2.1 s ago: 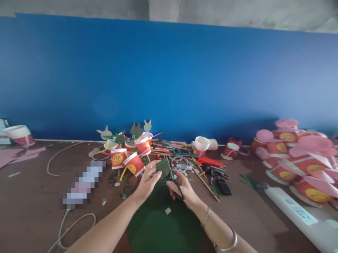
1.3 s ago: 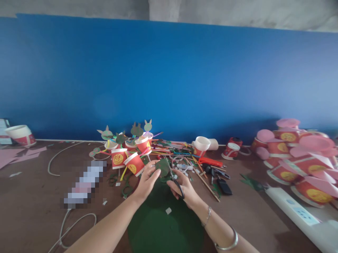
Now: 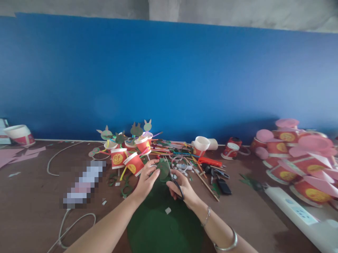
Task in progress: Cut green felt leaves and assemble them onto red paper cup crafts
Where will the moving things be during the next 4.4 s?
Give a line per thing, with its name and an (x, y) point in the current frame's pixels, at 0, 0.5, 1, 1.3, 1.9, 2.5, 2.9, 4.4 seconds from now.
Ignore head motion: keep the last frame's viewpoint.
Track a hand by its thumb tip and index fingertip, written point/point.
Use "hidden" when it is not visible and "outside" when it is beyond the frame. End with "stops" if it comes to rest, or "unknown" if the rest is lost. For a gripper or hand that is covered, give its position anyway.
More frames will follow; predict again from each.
left hand: (159, 169)/(162, 173) (159, 168)/(162, 169) (162, 174)/(163, 180) (161, 172)/(162, 180) (160, 171)/(164, 178) (158, 169)/(162, 172) (159, 169)/(164, 174) (158, 168)/(160, 173)

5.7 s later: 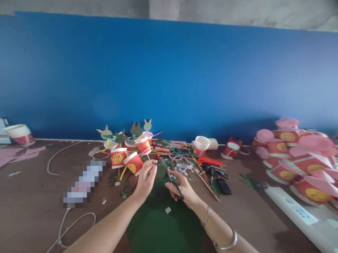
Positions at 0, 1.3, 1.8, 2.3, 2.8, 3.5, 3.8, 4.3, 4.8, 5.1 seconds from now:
black-handled scissors: (172, 181) (174, 179) (174, 180) (174, 180) (175, 179) (181, 176) (179, 176) (176, 178) (175, 178) (174, 181)
left hand: (156, 166)/(159, 168) (162, 171)/(165, 176) (160, 171)/(162, 176) (160, 169)/(163, 167) (159, 168)/(161, 167) (165, 175)/(163, 178) (163, 174)/(163, 178) (163, 174)/(163, 178) (162, 172)/(162, 177) (160, 172)/(161, 177)
right hand: (165, 183)/(166, 173) (167, 180)/(168, 173) (167, 179)/(168, 173) (166, 178)/(168, 173) (167, 178)/(169, 172) (172, 177)/(174, 168) (170, 177)/(173, 176) (169, 180)/(173, 184) (168, 181)/(170, 183) (167, 184)/(168, 186)

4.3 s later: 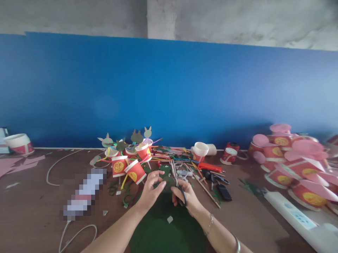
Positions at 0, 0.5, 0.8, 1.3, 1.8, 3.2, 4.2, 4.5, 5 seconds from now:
left hand: (164, 182)/(164, 185) (163, 180)/(163, 184) (161, 179)/(162, 185) (160, 178)/(162, 179) (161, 180)/(164, 183) (160, 178)/(160, 186) (160, 178)/(165, 178) stops
right hand: (170, 188)/(174, 192) (169, 189)/(171, 190) (168, 192)/(169, 193) (168, 193)/(168, 194) (168, 194)/(168, 196) (169, 189)/(170, 191) (166, 193)/(168, 196) stops

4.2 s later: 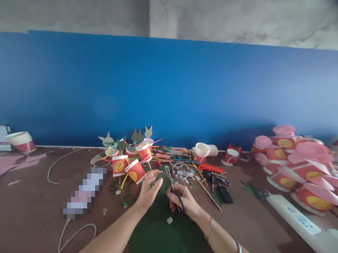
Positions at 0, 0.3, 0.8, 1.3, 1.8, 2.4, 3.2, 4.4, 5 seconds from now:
left hand: (161, 179)/(165, 179) (161, 179)/(165, 179) (161, 179)/(166, 179) (162, 179)/(165, 180) (161, 178)/(164, 177) (160, 180)/(163, 175) (159, 180)/(163, 176) (159, 179)/(161, 173) (163, 183)/(162, 185)
right hand: (166, 194)/(168, 197) (166, 194)/(168, 197) (166, 195)/(170, 197) (166, 194)/(170, 197) (165, 194)/(170, 197) (165, 197)/(169, 199) (165, 197)/(169, 199) (165, 195)/(170, 200) (170, 189)/(173, 192)

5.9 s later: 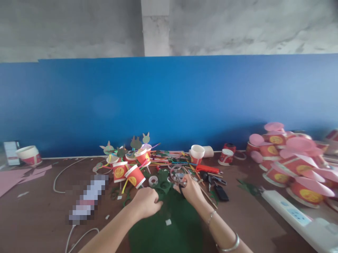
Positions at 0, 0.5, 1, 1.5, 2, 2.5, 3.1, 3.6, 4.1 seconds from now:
black-handled scissors: (178, 181) (173, 182) (166, 176) stops
red paper cup with straw arms: (135, 176) (136, 176) (140, 180) (161, 180) (159, 183) (160, 183) (154, 189) (152, 194) (152, 198)
thin white tape roll: (178, 173) (178, 173) (178, 173) (178, 173) (178, 173) (178, 173) (178, 172) (176, 165) (168, 167)
left hand: (160, 202)/(151, 207) (143, 182)/(141, 173) (134, 180)/(131, 167) (155, 178)/(152, 167) (153, 163)/(153, 167) (158, 165)/(159, 170) (154, 167)/(152, 168) (154, 170)/(154, 165) (162, 175)/(165, 170)
right hand: (178, 187)/(182, 182) (180, 189)/(179, 185) (181, 184)/(180, 184) (158, 189)/(159, 175) (155, 189)/(154, 180) (154, 192)/(158, 178) (183, 181)/(177, 180) (176, 169)/(176, 172) (168, 173)/(167, 176)

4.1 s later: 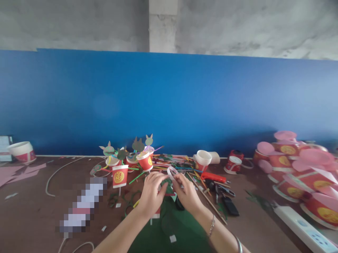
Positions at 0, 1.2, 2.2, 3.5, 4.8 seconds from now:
red paper cup with straw arms: (155, 209) (150, 196) (141, 188) stops
left hand: (166, 183)/(170, 178) (151, 176)/(152, 180) (167, 181)/(168, 179) (165, 182)/(169, 171) (166, 181)/(167, 183)
right hand: (173, 181)/(172, 184) (171, 191)/(169, 194) (174, 184)/(172, 185) (173, 184)/(171, 186) (174, 185)/(174, 191)

